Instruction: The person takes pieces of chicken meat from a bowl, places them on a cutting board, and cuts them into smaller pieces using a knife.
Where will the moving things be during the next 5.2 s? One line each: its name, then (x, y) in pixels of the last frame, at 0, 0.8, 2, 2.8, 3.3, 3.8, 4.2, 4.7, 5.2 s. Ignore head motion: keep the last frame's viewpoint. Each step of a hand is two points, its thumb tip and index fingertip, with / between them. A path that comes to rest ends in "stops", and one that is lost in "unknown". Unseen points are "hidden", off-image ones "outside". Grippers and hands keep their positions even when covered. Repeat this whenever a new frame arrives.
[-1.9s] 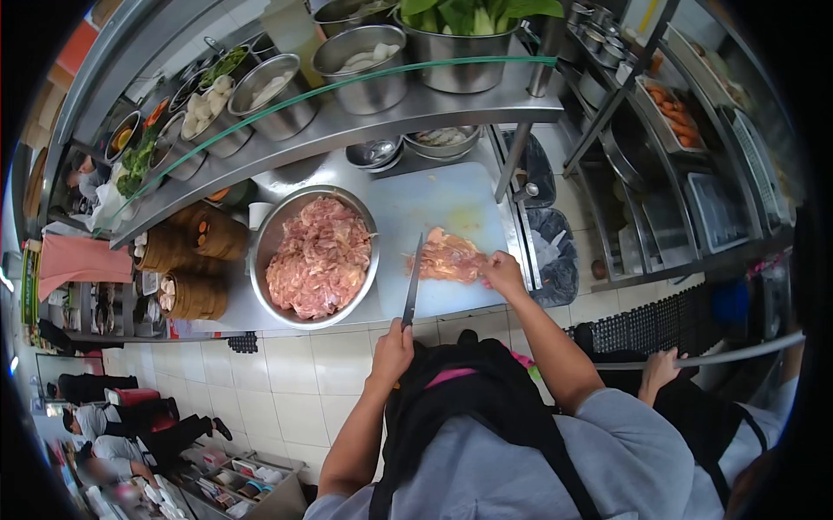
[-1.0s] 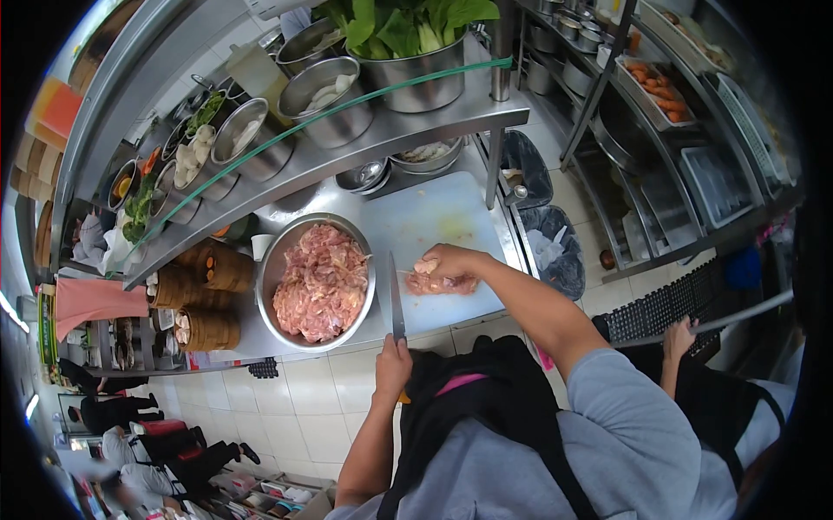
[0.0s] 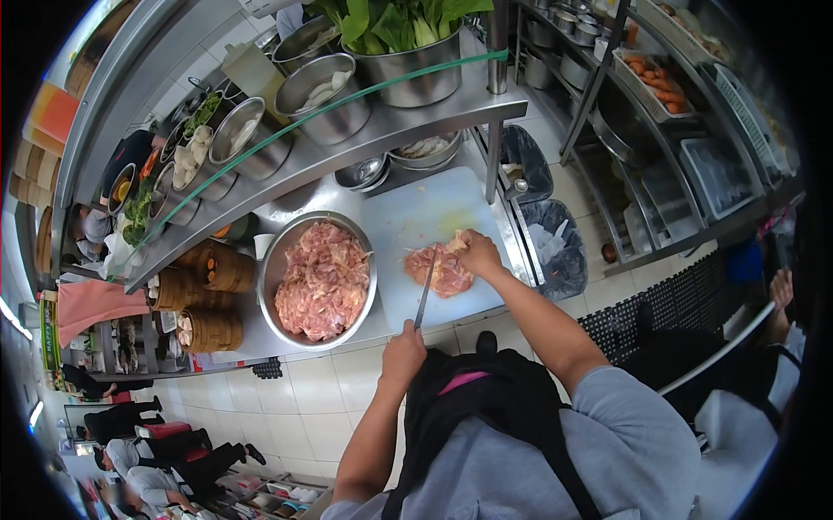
kitchen knife: (424, 294) (437, 255) (405, 296) (427, 308) (438, 286) (450, 285) (448, 327) (424, 311) (401, 310)
large raw chicken fillet: (441, 268) (447, 271) (450, 277) (438, 274) (433, 273) (439, 271) (443, 272) (447, 270) (472, 256)
small raw chicken chunk: hidden (420, 263) (398, 252) stops
left hand: (419, 329)/(412, 327) (432, 293)/(425, 282) (406, 331)/(401, 334) (423, 336)/(423, 346) (441, 309)/(445, 317) (451, 309)/(452, 318) (438, 350)/(434, 360) (419, 343)/(416, 353) (403, 346)/(405, 359)
right hand: (457, 250)/(464, 237) (447, 262)/(446, 258) (437, 276)/(444, 262) (452, 266)/(448, 260) (447, 271)/(445, 267) (453, 263)/(457, 260) (457, 260)/(460, 257) (466, 255)/(467, 249) (463, 234)/(459, 237)

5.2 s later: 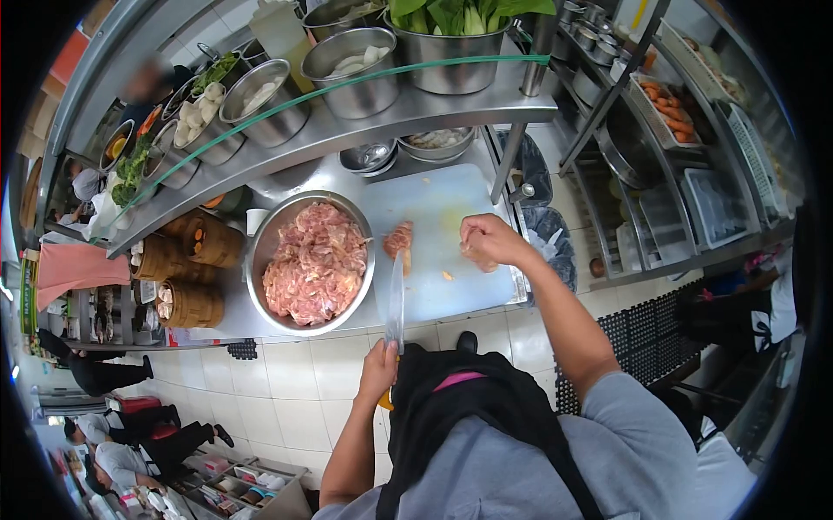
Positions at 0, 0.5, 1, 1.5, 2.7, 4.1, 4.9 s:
kitchen knife: (396, 302) (417, 291) (443, 291) (449, 305) (396, 304) (396, 297) (401, 299)
large raw chicken fillet: (478, 253) (449, 262) (438, 259) (442, 261) (459, 263) (464, 265) (457, 260)
left hand: (394, 339)/(394, 352) (410, 326)/(406, 332) (439, 320)/(434, 328) (445, 332)/(441, 341) (389, 342)/(382, 340) (395, 337)/(386, 337) (402, 337)/(393, 335)
right hand: (472, 230)/(467, 233) (461, 252)/(457, 241) (464, 263)/(463, 261) (470, 266)/(466, 266) (482, 250)/(483, 252) (437, 264)/(438, 258) (444, 249)/(452, 251)

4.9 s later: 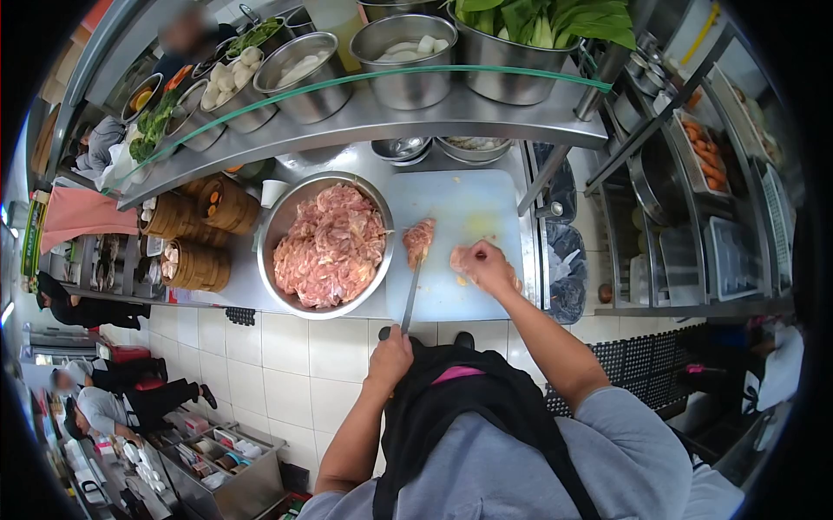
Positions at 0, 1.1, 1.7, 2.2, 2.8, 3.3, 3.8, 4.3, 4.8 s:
kitchen knife: (411, 296) (424, 290) (425, 286) (432, 285) (432, 274) (428, 286) (441, 262) (430, 289) (424, 285)
small raw chicken chunk: (418, 242) (418, 242) (418, 242) (418, 242) (418, 242) (418, 242) (418, 242) (416, 247) (434, 203)
left hand: (406, 334)/(397, 331) (412, 333)/(404, 331) (414, 329)/(406, 328) (425, 329)/(416, 327) (425, 318)/(417, 312) (416, 331)/(408, 325) (429, 301)/(423, 296) (421, 326)/(412, 322) (414, 326)/(406, 322)
right hand: (464, 253)/(471, 256) (451, 256)/(450, 254) (450, 256)/(449, 254) (455, 255)/(453, 247) (453, 260)/(447, 254) (452, 255)/(450, 254) (451, 258)/(449, 254) (416, 236)/(414, 229) (447, 210)/(450, 206)

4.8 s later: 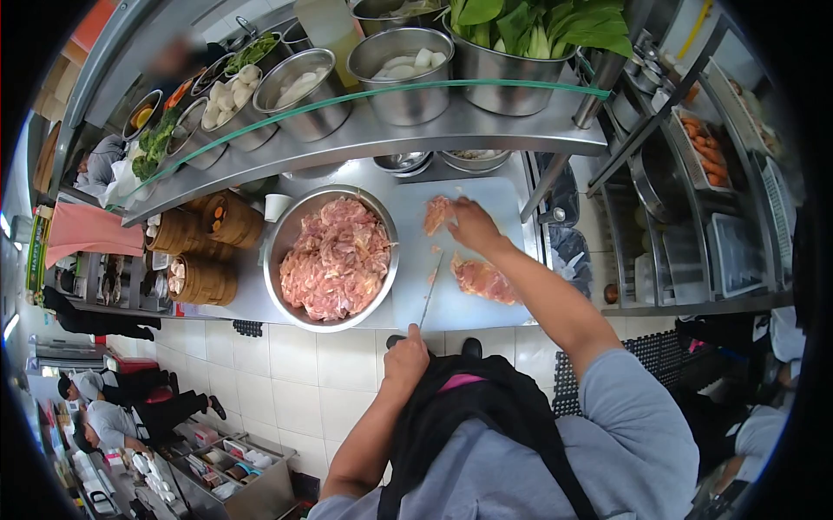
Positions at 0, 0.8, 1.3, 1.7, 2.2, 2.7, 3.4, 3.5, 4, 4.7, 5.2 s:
kitchen knife: (429, 295) (442, 295) (454, 274) (438, 298) (458, 277) (453, 303) (444, 300) (448, 298) (473, 270) (436, 300) (426, 300)
left hand: (420, 336)/(413, 333) (428, 336)/(422, 331) (441, 312)/(434, 308) (424, 339)/(417, 335) (444, 316)/(438, 312) (436, 344)/(428, 339) (430, 342)/(423, 337) (431, 340)/(424, 334) (456, 311)/(451, 305) (418, 333)/(411, 330) (414, 342)/(407, 340)
right hand: (450, 220)/(453, 216) (463, 274)/(462, 271) (464, 276)/(461, 270) (467, 276)/(467, 273) (468, 281)/(466, 272) (471, 283)/(473, 278) (477, 286)/(481, 280) (477, 286)/(481, 278) (479, 281)/(478, 274) (464, 268)/(468, 267) (457, 278)/(455, 276)

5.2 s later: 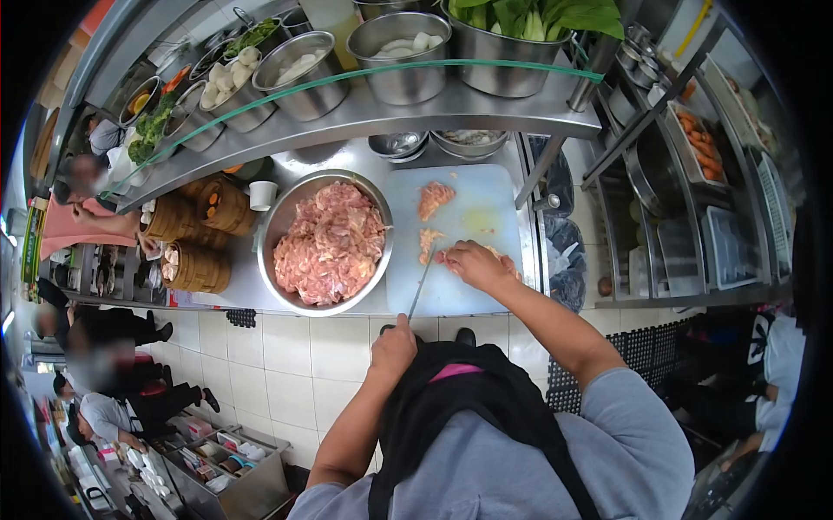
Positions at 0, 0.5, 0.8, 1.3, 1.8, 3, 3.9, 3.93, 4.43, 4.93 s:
kitchen knife: (420, 285) (420, 292) (430, 274) (433, 273) (428, 293) (422, 287) hidden hidden hidden hidden
small raw chicken chunk: (435, 198) (435, 198) (435, 198) (435, 198) (435, 198) (442, 189) (176, 484) (178, 483) (194, 482) (363, 295)
left hand: (409, 327)/(401, 325) (402, 331)/(396, 326) (419, 316)/(412, 309) (422, 311)/(415, 309) (414, 327)/(406, 323) (415, 320)/(411, 308) (361, 338)/(367, 319) (362, 338)/(368, 319) (385, 333)/(388, 322) (406, 319)/(404, 311)
right hand: (452, 262)/(450, 260) (447, 258)/(444, 259) (446, 260)/(445, 261) (447, 263)/(444, 263) (451, 264)/(450, 262) (428, 191)/(429, 187) (170, 490)/(165, 485) (171, 489)/(167, 484) (186, 490)/(180, 485) (345, 302)/(342, 296)

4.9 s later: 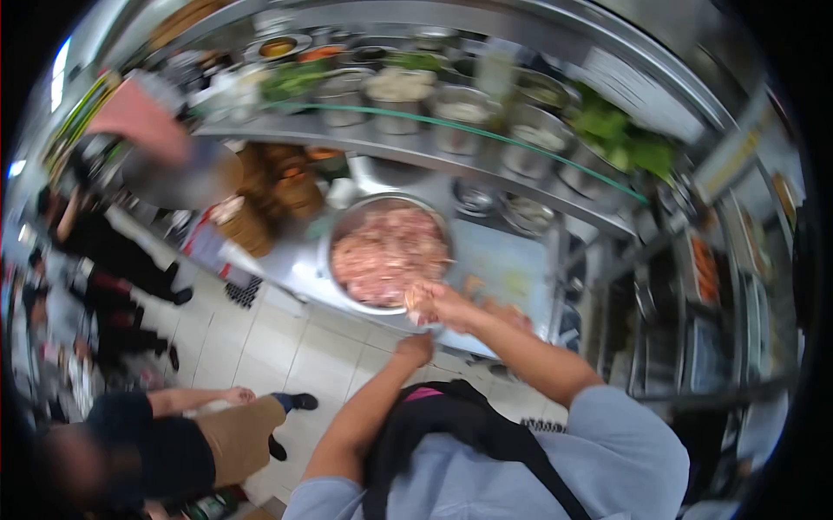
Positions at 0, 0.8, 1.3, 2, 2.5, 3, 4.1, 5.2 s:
kitchen knife: hidden (465, 328) (468, 323) (473, 322) (482, 317) (477, 327) (497, 311) (479, 332)
small raw chicken chunk: (420, 303) (485, 245) stops
left hand: (431, 342)/(428, 336) (447, 351)/(442, 344) (452, 348)/(446, 342) (454, 349)/(448, 341) (463, 346)/(457, 342) (455, 352)/(448, 346) (474, 342)/(470, 336) (458, 353)/(452, 350)
right hand: (412, 301)/(410, 296) (491, 306)/(489, 304) (489, 306)/(490, 304) (493, 312)/(491, 309) (494, 318)/(492, 314) (501, 315)/(501, 313) (501, 319)/(503, 314) (510, 320)/(510, 320)

